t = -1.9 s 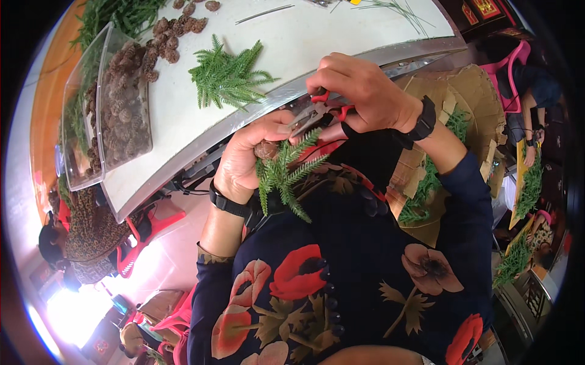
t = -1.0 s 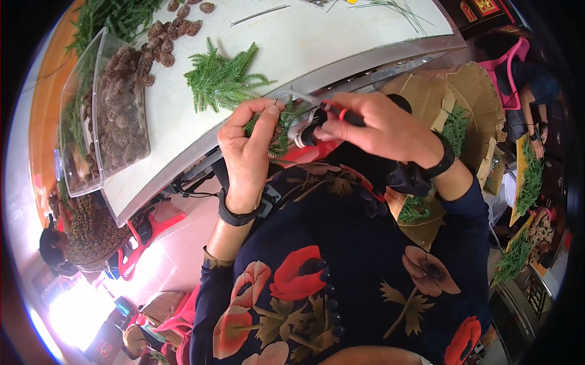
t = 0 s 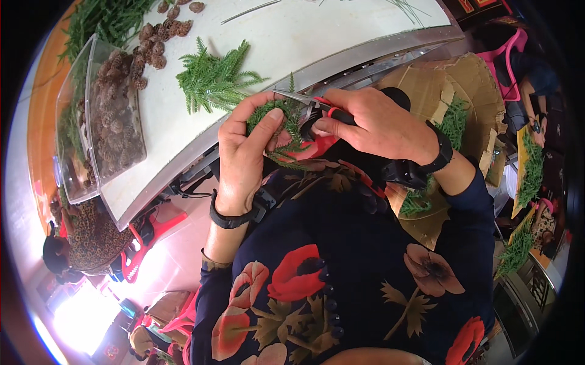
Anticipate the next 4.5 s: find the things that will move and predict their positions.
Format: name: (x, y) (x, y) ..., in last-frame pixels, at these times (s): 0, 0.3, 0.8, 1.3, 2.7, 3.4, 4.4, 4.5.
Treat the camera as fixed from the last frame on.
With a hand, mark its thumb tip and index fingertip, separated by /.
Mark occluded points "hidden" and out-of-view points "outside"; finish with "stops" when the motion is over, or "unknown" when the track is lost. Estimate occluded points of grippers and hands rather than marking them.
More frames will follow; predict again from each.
red-handled pliers: (315, 102) (318, 102) (318, 92) (329, 84) (324, 108) (320, 112) (321, 103) (319, 103)
small green wreath with pine cone: (279, 129) (281, 130) (281, 131) (279, 116) (285, 126) (290, 145) (271, 122) (269, 120)
left hand: (275, 114)/(277, 97) (278, 113)/(279, 98) (272, 110)/(280, 100) (280, 109)/(276, 93) (286, 115)/(286, 100) (277, 115)/(295, 111) (266, 110)/(263, 95) (264, 109)/(257, 91)
right hand: (322, 125)/(320, 109) (323, 127)/(326, 112) (334, 106)/(349, 85) (344, 106)/(356, 78) (335, 131)/(351, 110) (333, 134)/(335, 112) (329, 125)/(339, 104) (328, 124)/(336, 103)

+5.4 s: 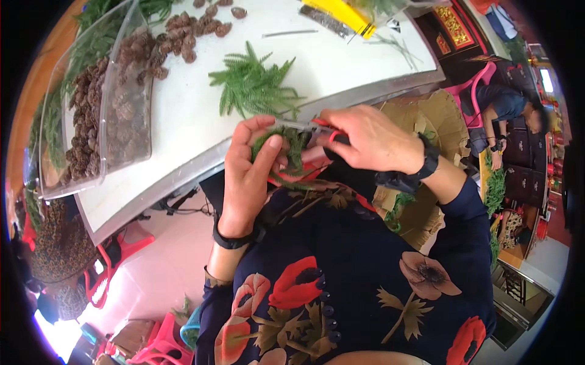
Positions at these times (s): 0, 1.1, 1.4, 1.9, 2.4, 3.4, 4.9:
red-handled pliers: (315, 128) outside (412, 3) (351, 46) (349, 45) (354, 45) (367, 45)
small green wreath with pine cone: (282, 151) outside outside hidden hidden hidden hidden
small brown pine cone: (239, 13) (239, 13) (239, 13) (239, 13) hidden hidden (242, 1)
thin wire: hidden hidden hidden hidden (291, 34) (278, 32) (332, 44)
left hand: (277, 137)/(273, 125) (237, 119)/(226, 107) (234, 114)/(224, 106) (229, 116)/(219, 109) (272, 39)/(266, 34) (260, 31)/(260, 28) (243, 7)/outside
right hand: (326, 143)/(330, 127) outside (397, 3)/(402, 4) (339, 62)/(356, 43) (336, 59)/(355, 43) (339, 54)/(356, 46) (352, 60)/(351, 50)

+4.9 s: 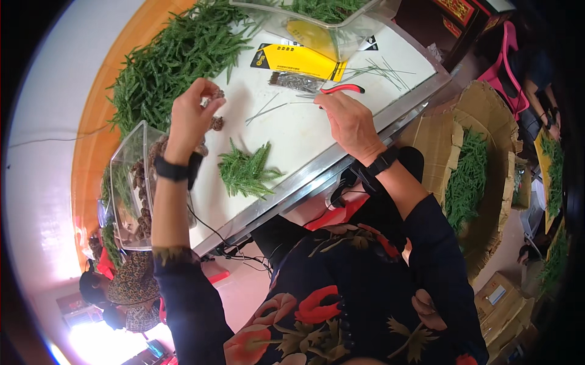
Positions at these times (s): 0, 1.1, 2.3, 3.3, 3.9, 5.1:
small brown pine cone: (216, 96) (283, 93) (252, 77) (277, 91) (283, 100) (267, 94)
thin wire: (303, 102) (323, 98) (316, 96) (303, 98) (277, 109) (268, 92)
left hand: (220, 100)/(213, 90) (283, 111)/(277, 74) (248, 84)/(243, 54) (265, 94)/(277, 68) (270, 100)/(287, 78) (243, 88)/(273, 76)
right hand: (331, 107)/(323, 100) (338, 101)/(334, 93) (340, 98)/(337, 93) (323, 106)/(316, 98) (317, 120)/(304, 111) (305, 103)/(302, 95)

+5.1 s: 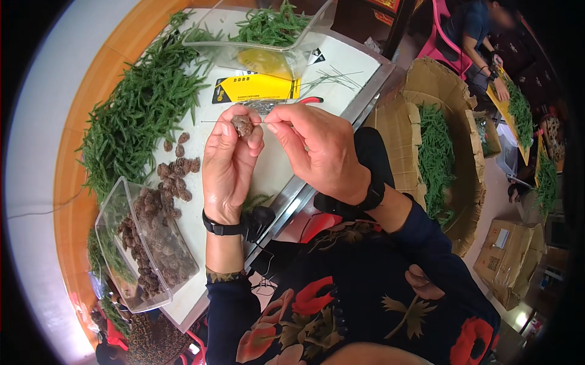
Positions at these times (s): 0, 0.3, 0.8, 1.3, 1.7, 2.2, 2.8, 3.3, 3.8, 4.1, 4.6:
small brown pine cone: (242, 125) (251, 145) (274, 175) (287, 204) (293, 212) (293, 212) (296, 213) (290, 211) stops
thin wire: (245, 122) (249, 142) (267, 173) (295, 190) (297, 196) (297, 198) (289, 194) (283, 191) (291, 189) (294, 183) (294, 189)
left hand: (221, 123)/(244, 108) (230, 146)/(253, 129) (250, 177)/(273, 157) (267, 204)/(282, 192) (274, 210)/(284, 199) (280, 208)/(294, 196) (289, 207)/(296, 199) (283, 205)/(294, 200) (287, 205)/(299, 206) (285, 201)/(294, 204) (286, 195)/(294, 199)
right hand: (279, 124)/(276, 118) (282, 139)/(280, 135) (300, 160)/(298, 156) (302, 181)/(305, 177) (304, 185)/(304, 181) (301, 188)/(305, 184) (287, 203)/(291, 194) (292, 196)/(287, 196) (292, 194)/(292, 196) (296, 188)/(295, 191) (301, 190)/(309, 189)

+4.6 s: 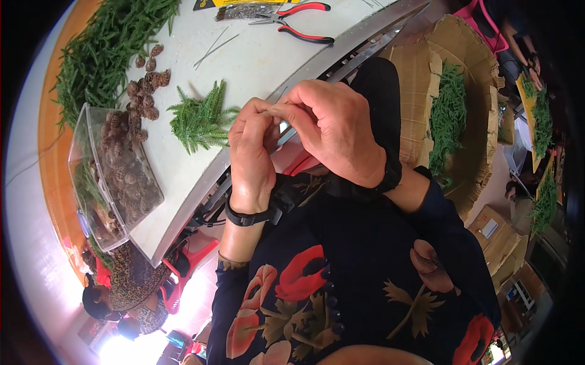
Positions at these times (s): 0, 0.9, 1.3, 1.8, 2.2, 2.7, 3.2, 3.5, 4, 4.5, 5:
small brown pine cone: (268, 129) (270, 133) (273, 130) (269, 131) (280, 131) (276, 131) (281, 143) (273, 130) (271, 139) (278, 117) (271, 89)
thin wire: (273, 106) (271, 121) (272, 121) (274, 121) (285, 118) (286, 115) (283, 133) (274, 114) (266, 122) (275, 94) (264, 74)
left hand: (265, 114)/(274, 120) (263, 125)/(282, 132) (267, 127)/(279, 131) (273, 132)/(282, 133) (284, 134)/(277, 128) (282, 133)/(285, 128) (285, 145)/(296, 140) (278, 130)/(276, 126) (280, 139)/(277, 134) (198, 154)/(194, 143) (183, 129)/(181, 129)
right hand: (283, 108)/(293, 109) (288, 110)/(271, 113) (298, 121)/(278, 119) (292, 122)/(280, 117) (297, 121)/(294, 117) (304, 103)/(295, 94) (290, 126)/(283, 120) (286, 113)/(282, 105) (283, 126)/(276, 128) (283, 100)/(278, 102) (273, 72)/(271, 75)

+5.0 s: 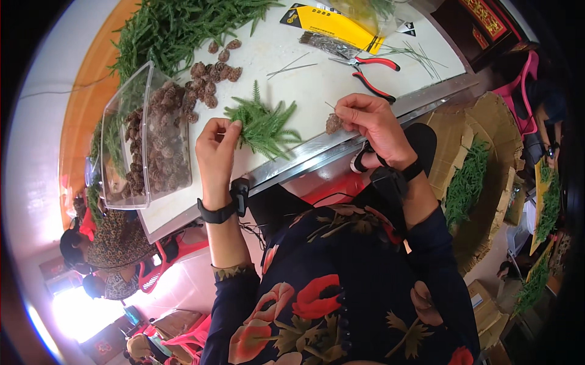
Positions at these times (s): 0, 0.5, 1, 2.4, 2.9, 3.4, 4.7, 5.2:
small brown pine cone: (334, 123) (335, 125) (307, 171) (336, 144) (327, 150) (322, 148) (319, 146) (317, 150)
thin wire: (332, 108) (334, 108) (302, 151) hidden hidden hidden hidden hidden
small green sprig wreath: (261, 125) (243, 122) (289, 116) (326, 134) (323, 142) (323, 143) (319, 142) (318, 144)
left hand: (239, 126)/(235, 125) (221, 126)/(217, 126) (280, 114)/(269, 99) (296, 132)/(314, 127) (295, 134)/(311, 133) (303, 130)/(313, 141) (298, 137)/(310, 141) (294, 138)/(302, 137)
right hand: (341, 109)/(337, 111) (342, 112)/(339, 113) (315, 164)/(311, 159) (334, 153)/(342, 130) (331, 160)/(337, 142) (334, 161)/(334, 150) (329, 158)/(332, 150) (326, 164)/(330, 155)

